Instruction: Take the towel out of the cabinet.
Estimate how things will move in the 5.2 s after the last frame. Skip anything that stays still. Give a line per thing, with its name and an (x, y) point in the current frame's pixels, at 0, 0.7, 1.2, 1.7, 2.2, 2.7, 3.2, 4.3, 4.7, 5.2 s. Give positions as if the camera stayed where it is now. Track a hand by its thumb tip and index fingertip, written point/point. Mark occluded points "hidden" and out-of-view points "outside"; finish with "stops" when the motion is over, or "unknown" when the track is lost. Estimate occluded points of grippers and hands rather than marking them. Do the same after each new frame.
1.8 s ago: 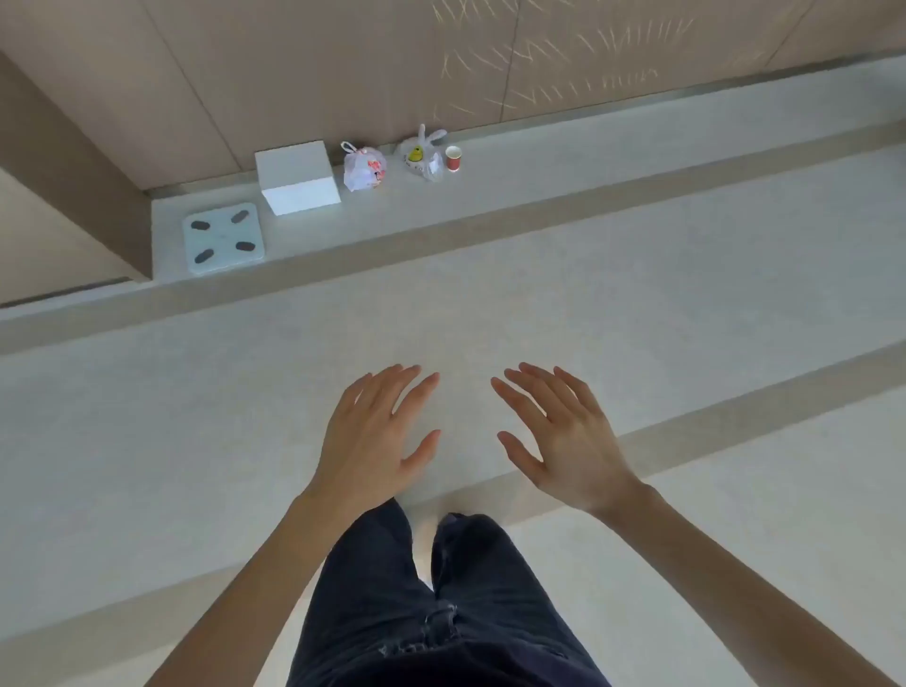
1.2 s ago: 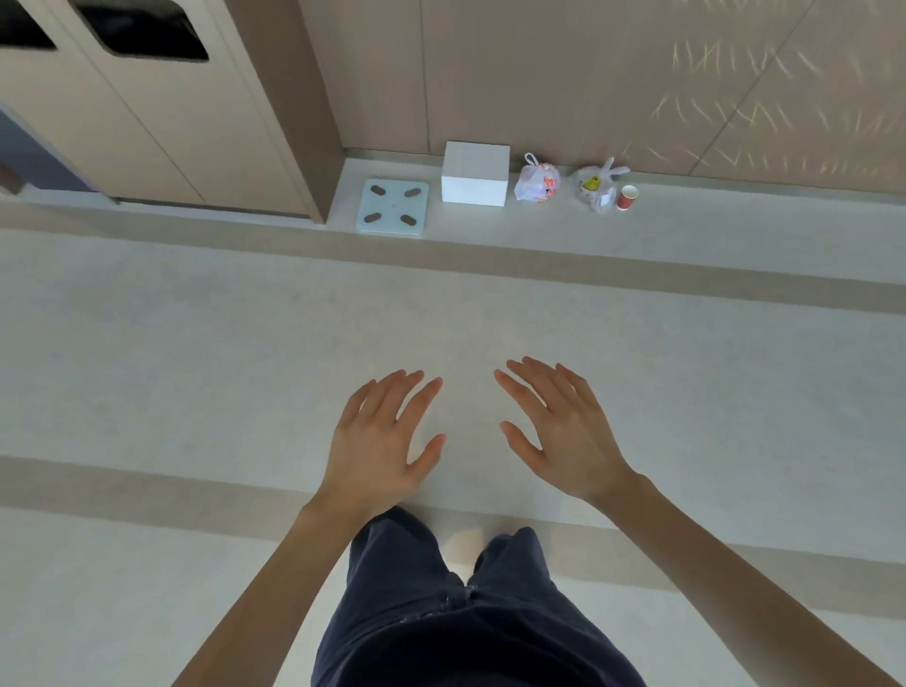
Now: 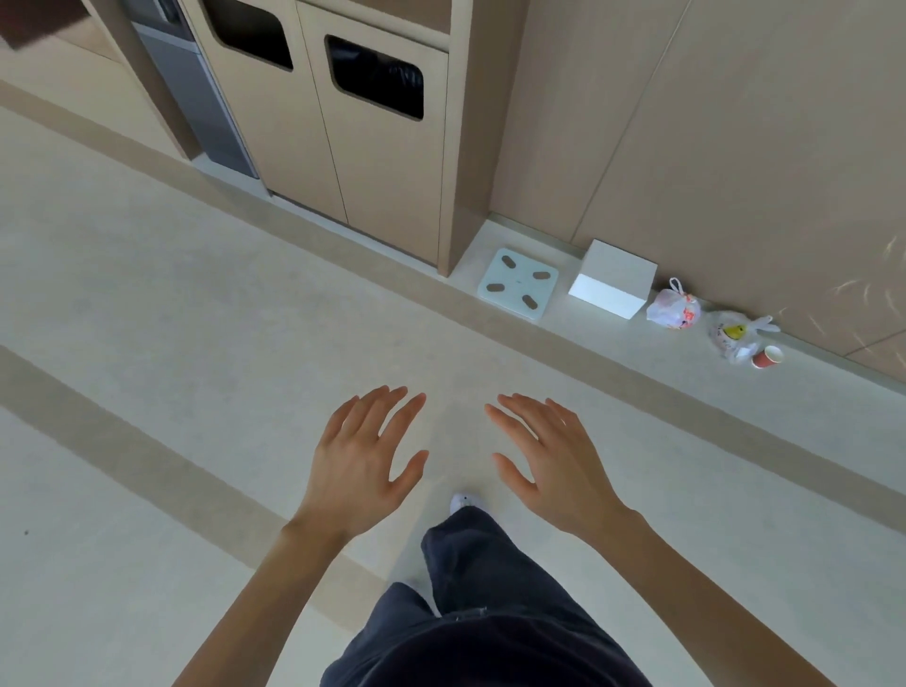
left hand: (421, 446)/(415, 402) (459, 299)/(444, 273) (405, 221)/(400, 204) (342, 139)/(344, 126) (361, 100)/(361, 90) (374, 33)/(373, 22) outside outside outside outside
right hand: (496, 444)/(490, 409) (506, 290)/(496, 269) (447, 221)/(445, 202) (378, 142)/(381, 122) (394, 92)/(395, 85) (399, 34)/(400, 27) (384, 2)/outside outside outside outside

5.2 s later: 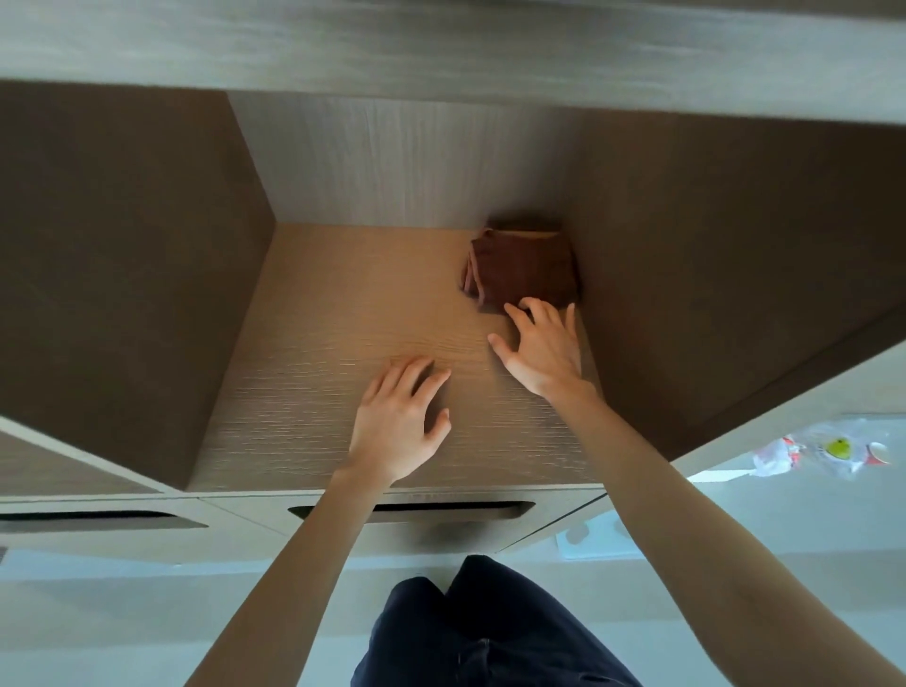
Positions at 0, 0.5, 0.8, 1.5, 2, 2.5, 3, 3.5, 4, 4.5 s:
brown folded towel: (521, 271) (515, 271) (512, 313) (507, 416) (500, 409) (507, 398) (497, 401) (484, 402) (461, 405) (502, 519)
left hand: (443, 411)/(439, 381) (445, 418)/(443, 386) (435, 430)/(432, 397) (410, 445)/(405, 413) (466, 390)/(459, 379) (480, 410)/(472, 369) (451, 434)/(444, 378) (436, 432)/(447, 384) (393, 443)/(414, 402) (423, 470)/(460, 431)
right hand: (494, 332)/(509, 302) (502, 298)/(516, 267) (498, 348)/(509, 315) (495, 416)/(511, 377) (517, 379)/(520, 378) (530, 383)/(532, 365) (466, 413)/(501, 366) (462, 401)/(512, 368) (441, 413)/(477, 386) (486, 515)/(536, 482)

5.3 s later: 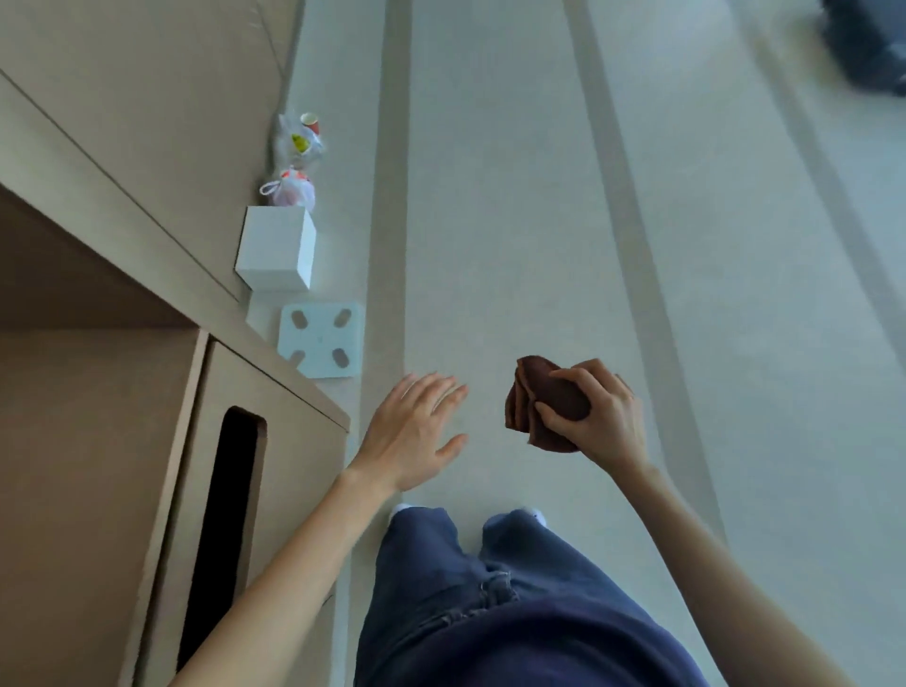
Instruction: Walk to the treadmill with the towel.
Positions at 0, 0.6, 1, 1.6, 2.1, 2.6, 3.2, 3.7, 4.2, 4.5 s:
brown folded towel: (549, 404) (827, 424) (879, 387) (885, 220) (895, 153) outside outside outside outside outside
left hand: (463, 432)/(456, 391) (722, 397)/(703, 362) (772, 368)/(766, 339) (796, 202)/(801, 185) (816, 142)/(812, 131) (898, 65)/(890, 58) outside outside outside outside
right hand: (539, 404)/(551, 379) (826, 421)/(833, 404) (878, 378)/(887, 371) (884, 209)/(894, 212) (895, 142)/(900, 146) outside outside outside outside outside

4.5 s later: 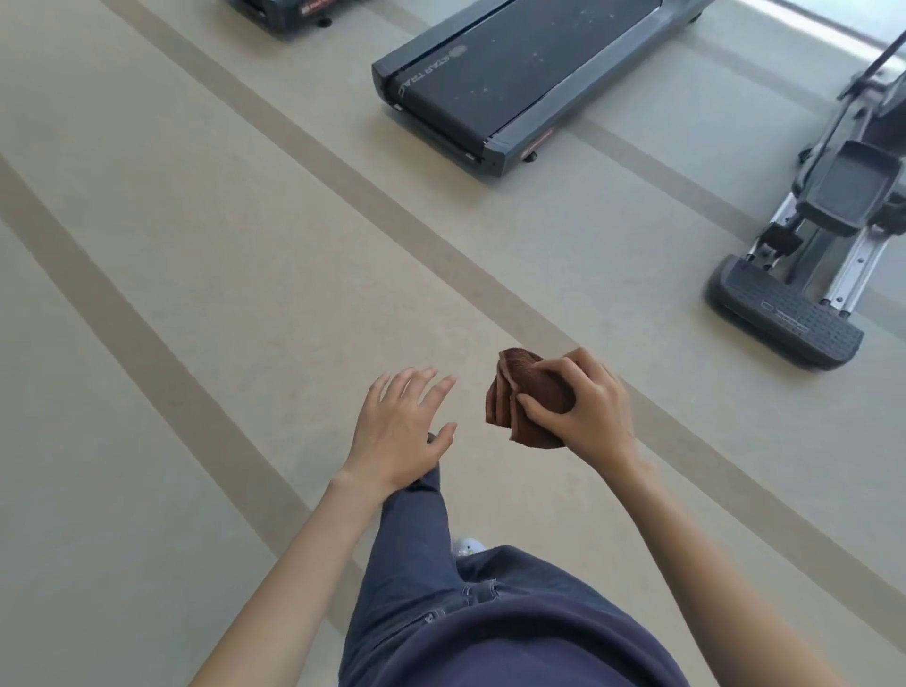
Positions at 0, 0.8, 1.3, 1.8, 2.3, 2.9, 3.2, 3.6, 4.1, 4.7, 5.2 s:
brown folded towel: (532, 398) (550, 164) (623, 49) (620, 11) outside outside outside outside outside outside (500, 86)
left hand: (449, 424)/(444, 388) (480, 173)/(481, 169) (561, 72)/(551, 76) (560, 29)/(552, 35) outside outside outside outside outside (512, 21)/(499, 29) (492, 109)/(482, 113)
right hand: (525, 394)/(536, 373) (545, 153)/(559, 155) (621, 38)/(627, 41) (616, 2)/(621, 5) outside outside outside outside outside outside (498, 85)/(494, 84)

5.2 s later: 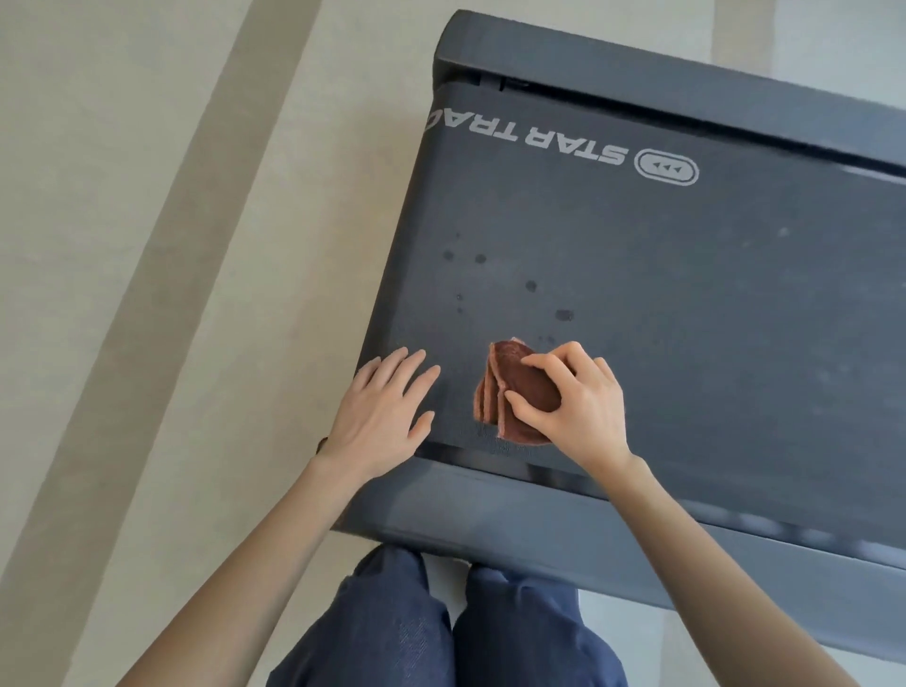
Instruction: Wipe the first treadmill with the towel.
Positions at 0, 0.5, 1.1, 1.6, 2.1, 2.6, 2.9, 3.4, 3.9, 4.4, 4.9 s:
brown folded towel: (520, 392) (502, 406) (491, 376) (480, 361) (461, 428) (436, 251) (409, 374) (529, 396) (546, 331) (587, 344) (595, 446)
left hand: (426, 411)/(424, 376) (431, 403)/(439, 366) (427, 405)/(433, 370) (409, 414)/(411, 380) (383, 429)/(380, 392) (378, 426)/(366, 390) (372, 423)/(354, 392) (434, 398)/(420, 357) (481, 380)/(468, 337) stops
right hand: (510, 386)/(527, 363) (477, 413)/(490, 376) (464, 371)/(482, 347) (463, 346)/(467, 334) (440, 418)/(444, 405) (411, 231)/(424, 218) (379, 364)/(391, 350) (506, 376)/(514, 370) (530, 311)/(544, 304) (573, 318)/(585, 318) (578, 432)/(594, 422)

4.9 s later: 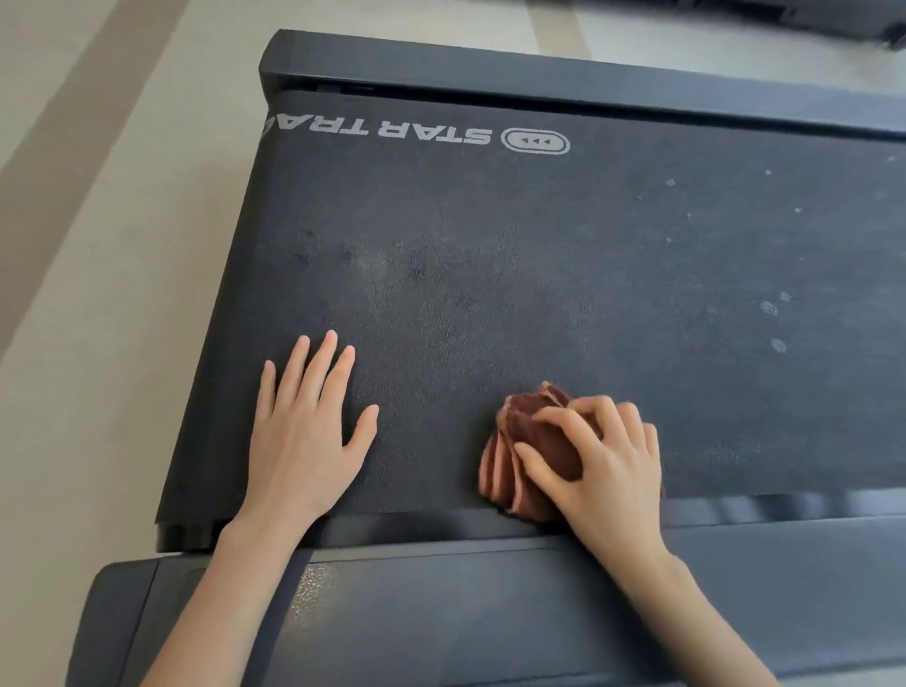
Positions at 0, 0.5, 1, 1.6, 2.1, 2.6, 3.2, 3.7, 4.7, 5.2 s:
brown folded towel: (552, 453) (563, 289) (611, 453) (652, 374) (683, 394) (732, 415) (720, 411) (712, 349) (810, 440) (784, 334)
left hand: (373, 403)/(346, 354) (488, 403)/(474, 352) (493, 405)/(479, 353) (541, 407)/(530, 362) (585, 409)/(576, 359) (582, 405)/(574, 359) (634, 405)/(616, 359) (634, 406)/(615, 362) (680, 398)/(659, 350) (680, 397)/(654, 354)
right hand: (523, 438)/(541, 421) (541, 264)/(564, 254) (582, 422)/(601, 418) (631, 349)/(644, 340) (651, 362)/(661, 360) (702, 415)/(681, 396) (687, 374)/(696, 365) (687, 321)/(701, 319) (765, 431)/(777, 414) (762, 304)/(778, 301)

